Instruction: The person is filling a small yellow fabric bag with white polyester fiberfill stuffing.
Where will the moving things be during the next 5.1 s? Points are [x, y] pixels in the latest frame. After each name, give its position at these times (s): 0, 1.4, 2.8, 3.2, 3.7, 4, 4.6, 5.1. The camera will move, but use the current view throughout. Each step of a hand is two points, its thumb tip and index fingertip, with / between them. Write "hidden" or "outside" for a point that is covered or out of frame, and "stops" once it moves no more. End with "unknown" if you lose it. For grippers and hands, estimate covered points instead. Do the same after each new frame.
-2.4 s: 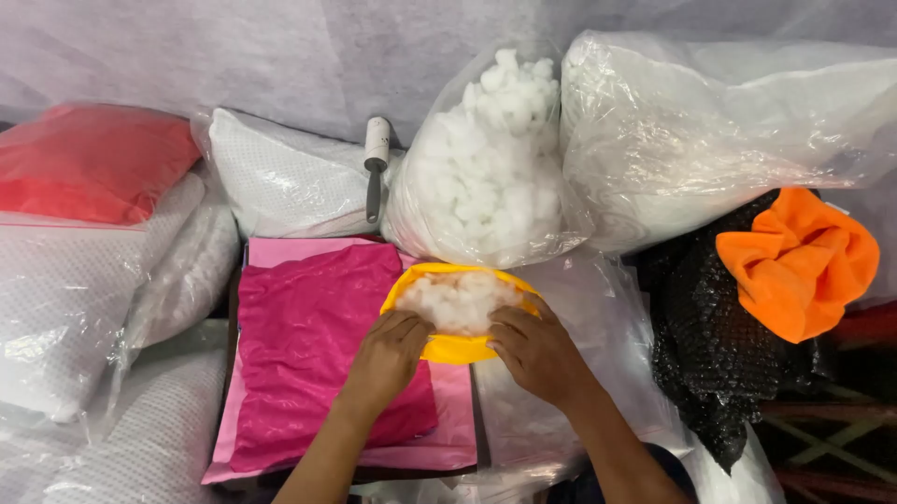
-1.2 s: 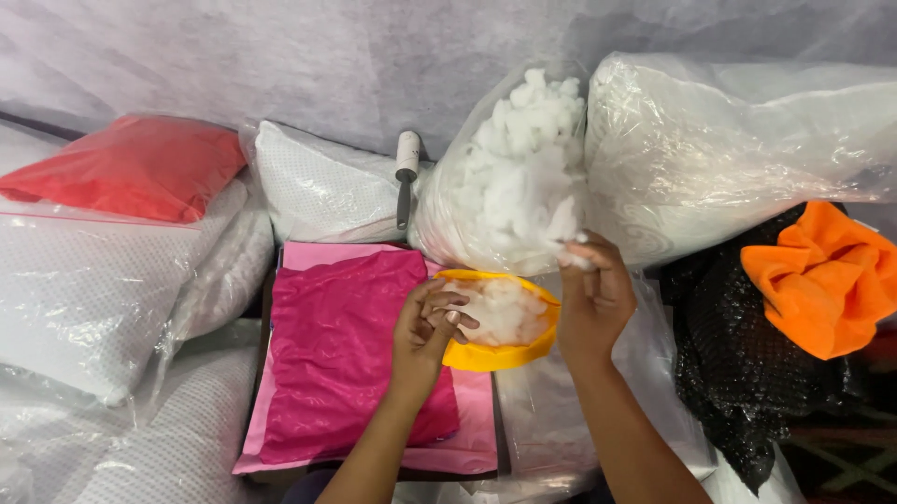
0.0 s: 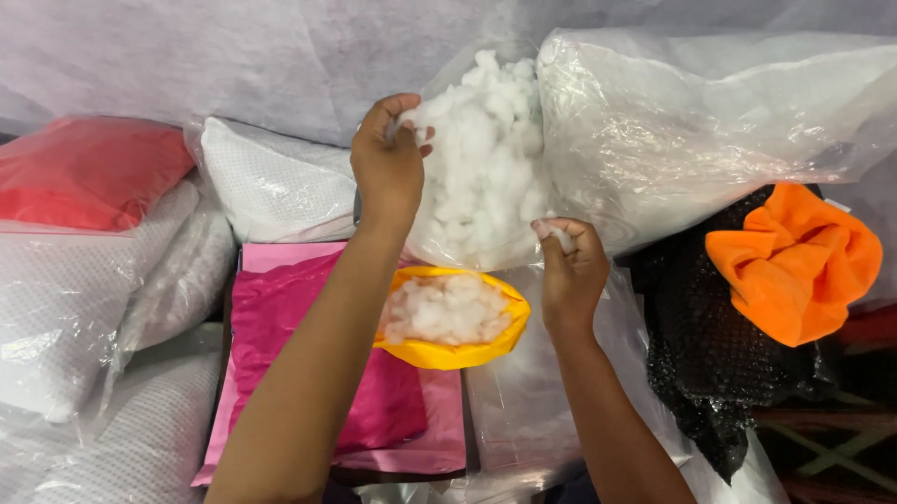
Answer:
handful of white fiberfill: [555, 234] [471, 320] hidden hidden hidden hidden hidden hidden
left hand: [404, 125]/[420, 103] [464, 324]/[466, 299] [425, 380]/[413, 346] [432, 382]/[430, 345] [420, 360]/[420, 349] [416, 360]/[418, 345] [417, 361]/[406, 326] [372, 311]/[361, 302]
right hand: [546, 228]/[549, 222] [475, 329]/[474, 304] [450, 353]/[447, 349] [482, 334]/[483, 329] [474, 361]/[478, 344] [483, 349]/[478, 339] [436, 364]/[435, 328] [526, 299]/[529, 294]

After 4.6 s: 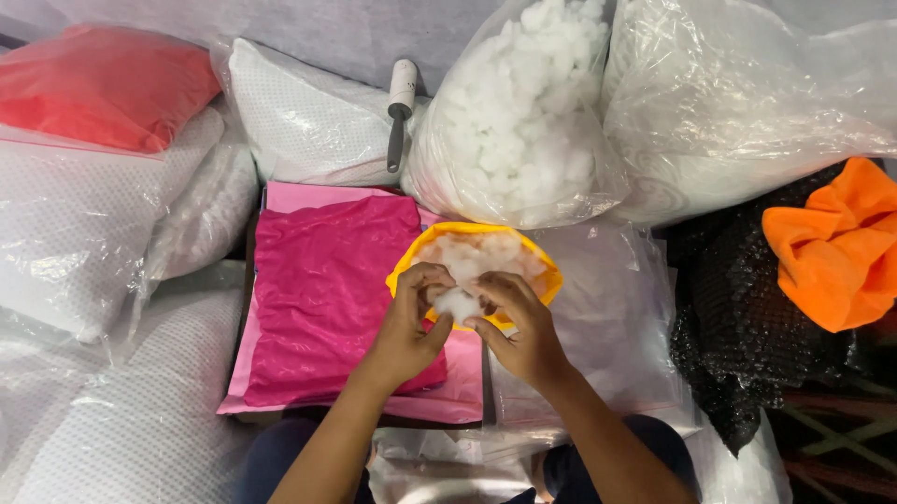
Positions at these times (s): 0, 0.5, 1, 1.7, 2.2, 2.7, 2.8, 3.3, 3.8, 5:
left hand: [447, 314]/[441, 279] [402, 261]/[391, 251] [422, 278]/[418, 265] [405, 270]/[409, 261] [404, 296]/[406, 275] [407, 287]/[411, 271] [404, 285]/[409, 271] [421, 274]/[412, 260] [517, 350]/[529, 302] [422, 281]/[414, 252]
right hand: [467, 319]/[470, 283] [562, 263]/[566, 258] [539, 292]/[520, 272] [490, 280]/[477, 278] [439, 315]/[429, 294] [437, 335]/[433, 306] [433, 337]/[432, 310] [577, 264]/[569, 272] [545, 292]/[539, 288] [470, 335]/[457, 298]

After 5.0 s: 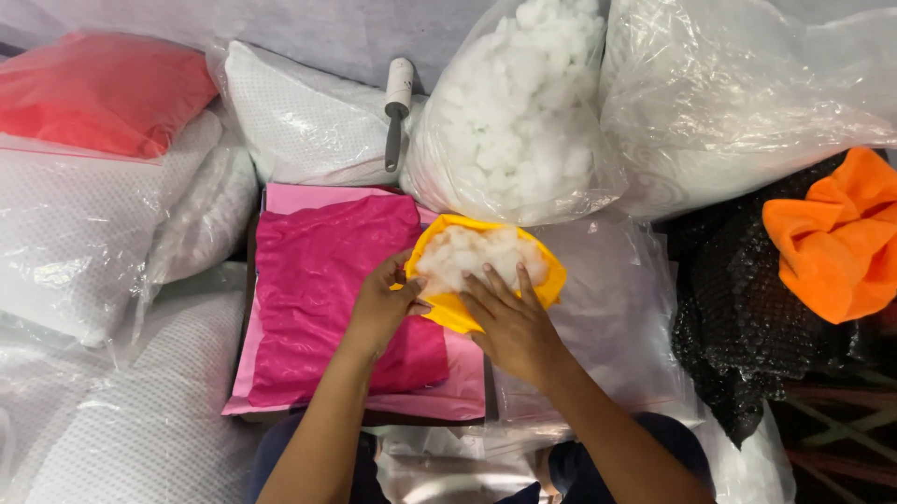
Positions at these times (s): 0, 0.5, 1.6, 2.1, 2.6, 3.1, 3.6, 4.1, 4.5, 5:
left hand: [424, 278]/[416, 249] [423, 271]/[424, 273] [436, 262]/[434, 254] [424, 256]/[426, 256] [498, 344]/[494, 307] [495, 330]/[497, 304] [426, 274]/[401, 242] [434, 285]/[422, 287] [419, 285]/[414, 294] [407, 252]/[400, 239]
right hand: [473, 332]/[460, 294] [435, 335]/[431, 287] [453, 319]/[438, 291] [491, 295]/[496, 259] [548, 283]/[576, 272] [570, 299]/[572, 268] [514, 311]/[512, 279] [463, 323]/[446, 286] [520, 268]/[522, 242] [571, 124]/[572, 105]

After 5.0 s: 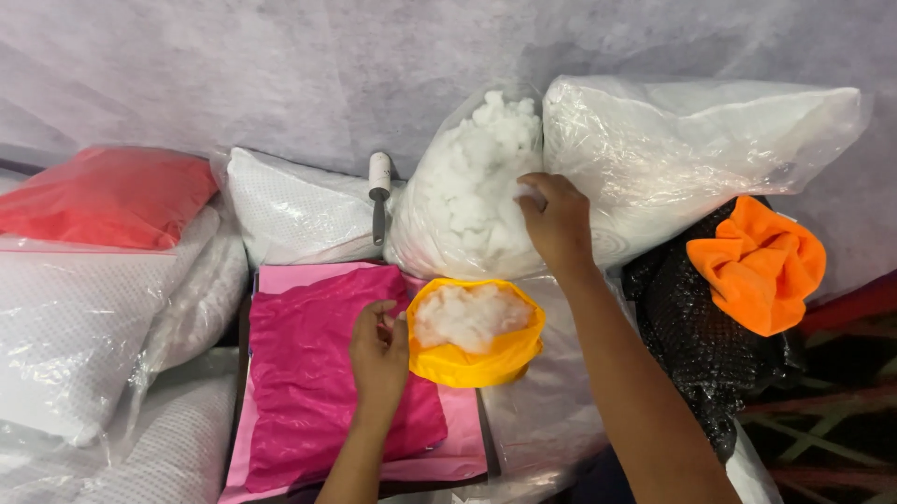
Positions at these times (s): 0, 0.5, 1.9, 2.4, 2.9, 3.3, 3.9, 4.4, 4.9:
handful of white fiberfill: [528, 193] [537, 197] [528, 162] [512, 199] [596, 219] [517, 292] hidden hidden hidden
left hand: [398, 316]/[391, 304] [408, 318]/[409, 305] [405, 315]/[413, 304] [452, 274]/[416, 232] [439, 177]/[443, 169] [515, 300]/[502, 230] [472, 369]/[471, 316] [448, 377]/[447, 358] [459, 371]/[457, 361]
right hand: [523, 196]/[522, 182] [529, 197]/[536, 179] [517, 169]/[526, 159] [497, 203]/[502, 182] [574, 224]/[593, 217] [506, 308]/[513, 288] [507, 319]/[489, 296] [492, 372]/[489, 348] [491, 368]/[497, 368]

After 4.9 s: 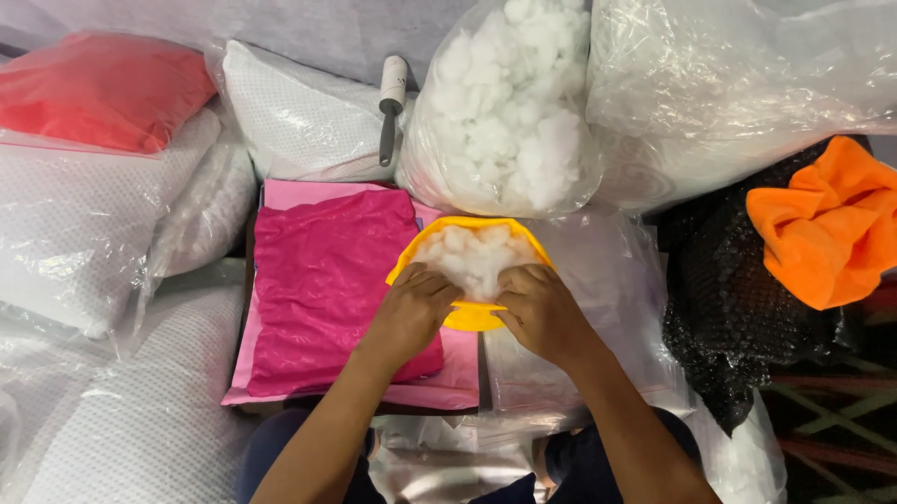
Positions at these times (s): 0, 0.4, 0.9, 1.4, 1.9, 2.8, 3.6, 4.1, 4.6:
handful of white fiberfill: hidden hidden hidden [602, 28] [497, 169] [524, 232] hidden hidden hidden
handful of white fiberfill: hidden hidden hidden hidden hidden hidden hidden [493, 110] [559, 74]
left hand: [460, 307]/[459, 296] [459, 306]/[464, 302] [453, 281]/[467, 267] [422, 240]/[420, 211] [507, 228]/[447, 143] [488, 89]/[493, 61] [466, 111]/[467, 72] [467, 121]/[479, 105] [388, 124]/[380, 91]
right hand: [493, 308]/[500, 309] [492, 302]/[490, 291] [460, 69]/[473, 54] [604, 38]/[629, 18] [531, 174]/[526, 152] [532, 245]/[527, 234] [515, 237]/[497, 224] [477, 122]/[511, 59] [540, 76]/[544, 60]

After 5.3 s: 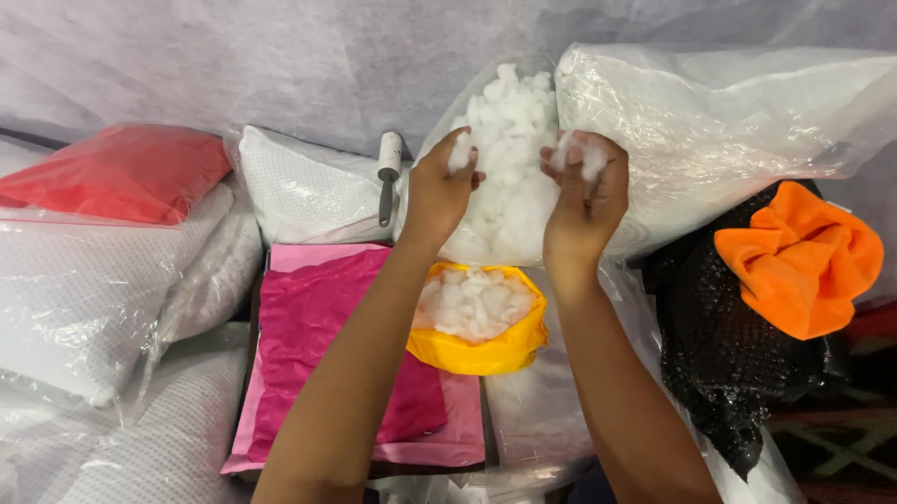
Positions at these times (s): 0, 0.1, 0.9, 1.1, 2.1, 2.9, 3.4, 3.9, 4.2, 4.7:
small yellow fabric bag: [475, 318] [475, 318] [475, 318] [468, 311] [467, 317] [474, 321] [467, 326] [468, 336] [469, 338] [477, 319]
handful of white fiberfill: [580, 155] [578, 165] [516, 280] hidden hidden hidden hidden hidden hidden hidden
small tuft of white fiberfill: [460, 151] [455, 147] [432, 289] hidden hidden hidden hidden hidden hidden hidden
left hand: [470, 151]/[467, 128] [464, 147]/[461, 121] [428, 296]/[425, 287] [413, 287]/[422, 293] [451, 334]/[423, 309] [407, 310]/[413, 318] [413, 311]/[421, 318] [424, 317]/[421, 307] [411, 329]/[407, 330] [418, 308]/[424, 301]
right hand: [581, 151]/[579, 136] [575, 162]/[574, 148] [521, 297]/[517, 274] [506, 320]/[488, 300] [499, 310]/[496, 305] [549, 294]/[533, 313] [529, 311]/[522, 321] [518, 331]/[525, 333] [535, 318]/[541, 326] [533, 335]/[535, 327]

